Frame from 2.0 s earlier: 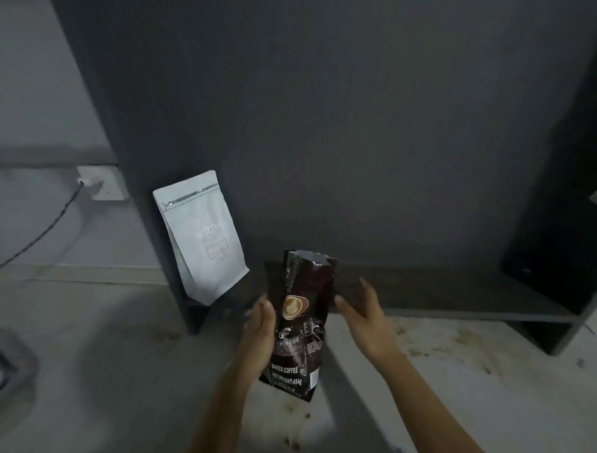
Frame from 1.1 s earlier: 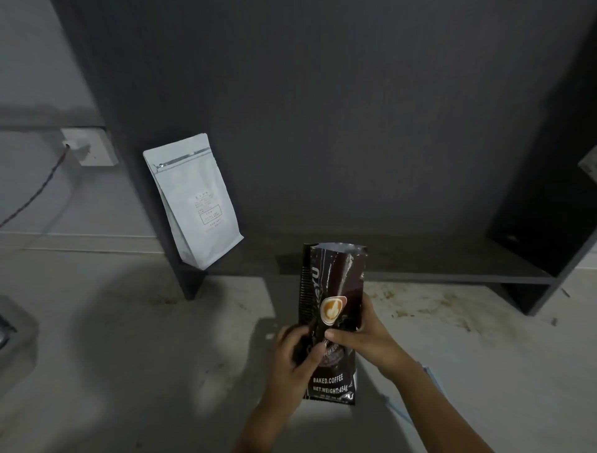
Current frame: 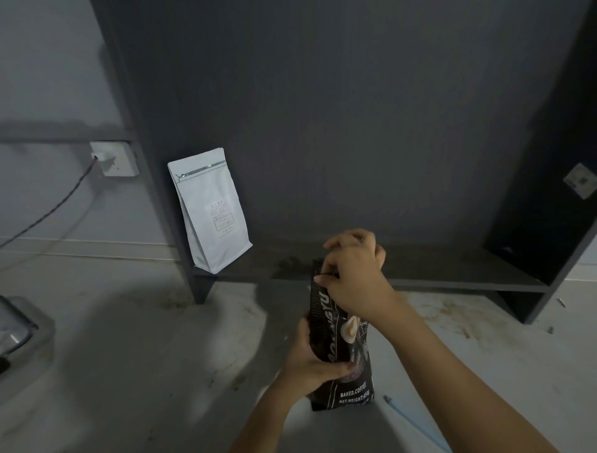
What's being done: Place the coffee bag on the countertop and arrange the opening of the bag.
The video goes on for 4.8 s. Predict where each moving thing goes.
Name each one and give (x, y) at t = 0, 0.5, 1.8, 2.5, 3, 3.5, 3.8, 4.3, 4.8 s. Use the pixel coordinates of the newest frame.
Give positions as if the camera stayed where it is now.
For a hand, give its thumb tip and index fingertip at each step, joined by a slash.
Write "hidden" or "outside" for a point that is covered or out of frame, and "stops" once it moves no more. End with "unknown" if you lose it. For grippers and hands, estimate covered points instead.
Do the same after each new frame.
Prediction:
dark brown coffee bag: (340, 338) (337, 334) (334, 347) (332, 342) (333, 358) (333, 358) (331, 358) stops
left hand: (356, 370)/(327, 317) (341, 363)/(324, 328) (329, 325)/(325, 317) (314, 289)/(326, 287) (305, 280)/(319, 312) (332, 345)/(324, 293) (322, 331)/(323, 307) (313, 317)/(325, 318) (310, 317)/(318, 325)
right hand: (313, 275)/(320, 278) (346, 243)/(347, 224) (341, 319)/(344, 307) (359, 287)/(353, 291) (378, 280)/(365, 309) (346, 339)/(353, 288) (346, 340)/(350, 324) (345, 330)/(330, 317) (327, 321)/(329, 323)

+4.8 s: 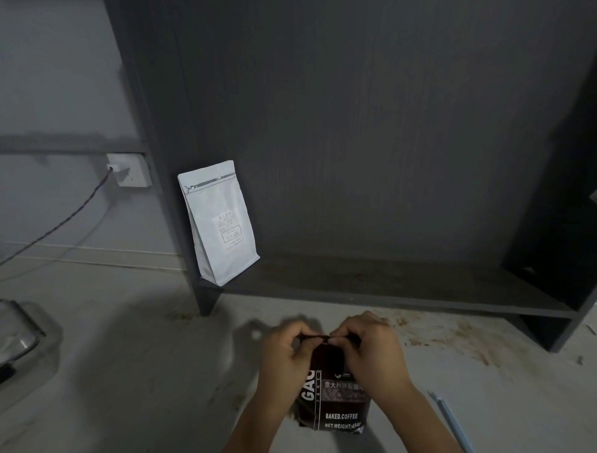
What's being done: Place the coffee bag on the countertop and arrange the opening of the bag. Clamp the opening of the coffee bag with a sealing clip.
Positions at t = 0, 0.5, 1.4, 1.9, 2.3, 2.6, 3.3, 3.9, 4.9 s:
light blue sealing clip: (453, 425) (453, 425) (453, 425) (453, 425) (453, 425) (453, 425) (453, 425) (409, 447) (378, 367)
left hand: (315, 337)/(323, 346) (311, 345)/(311, 355) (320, 346)/(315, 352) (313, 349)/(311, 354) (320, 348)/(320, 355) (321, 354)/(323, 357) (313, 358)/(310, 357) (314, 361)/(309, 355) (330, 370)/(327, 363)
right hand: (333, 342)/(334, 344) (342, 341)/(331, 348) (349, 338)/(349, 344) (356, 344)/(357, 341) (352, 348)/(349, 347) (357, 352)/(354, 359) (414, 450)/(430, 411) outside/(416, 440) (381, 372)/(393, 362)

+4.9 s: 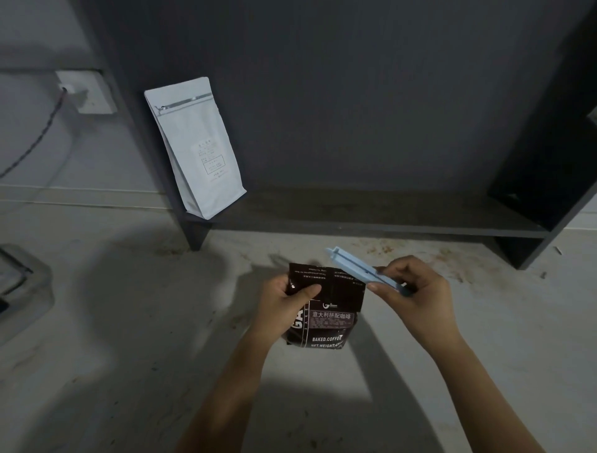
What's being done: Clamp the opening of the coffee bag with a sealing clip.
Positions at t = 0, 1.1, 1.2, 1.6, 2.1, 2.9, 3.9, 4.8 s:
dark brown coffee bag: (324, 308) (320, 315) (320, 314) (318, 314) (312, 315) (312, 318) (322, 310) (325, 306)
light blue sealing clip: (368, 272) (308, 289) (307, 288) (313, 283) (307, 282) (307, 282) (322, 282) (327, 279)
left hand: (320, 288)/(317, 282) (318, 292)/(317, 282) (319, 291)/(318, 282) (307, 281)/(306, 269) (296, 280)/(301, 277) (300, 282)/(301, 274) (298, 276)/(302, 270) (318, 315)/(308, 290)
right hand: (367, 286)/(380, 276) (314, 289)/(331, 265) (314, 287)/(335, 268) (323, 283)/(353, 274) (304, 276)/(317, 273) (309, 280)/(321, 277) (344, 284)/(351, 263) (330, 329)/(339, 289)

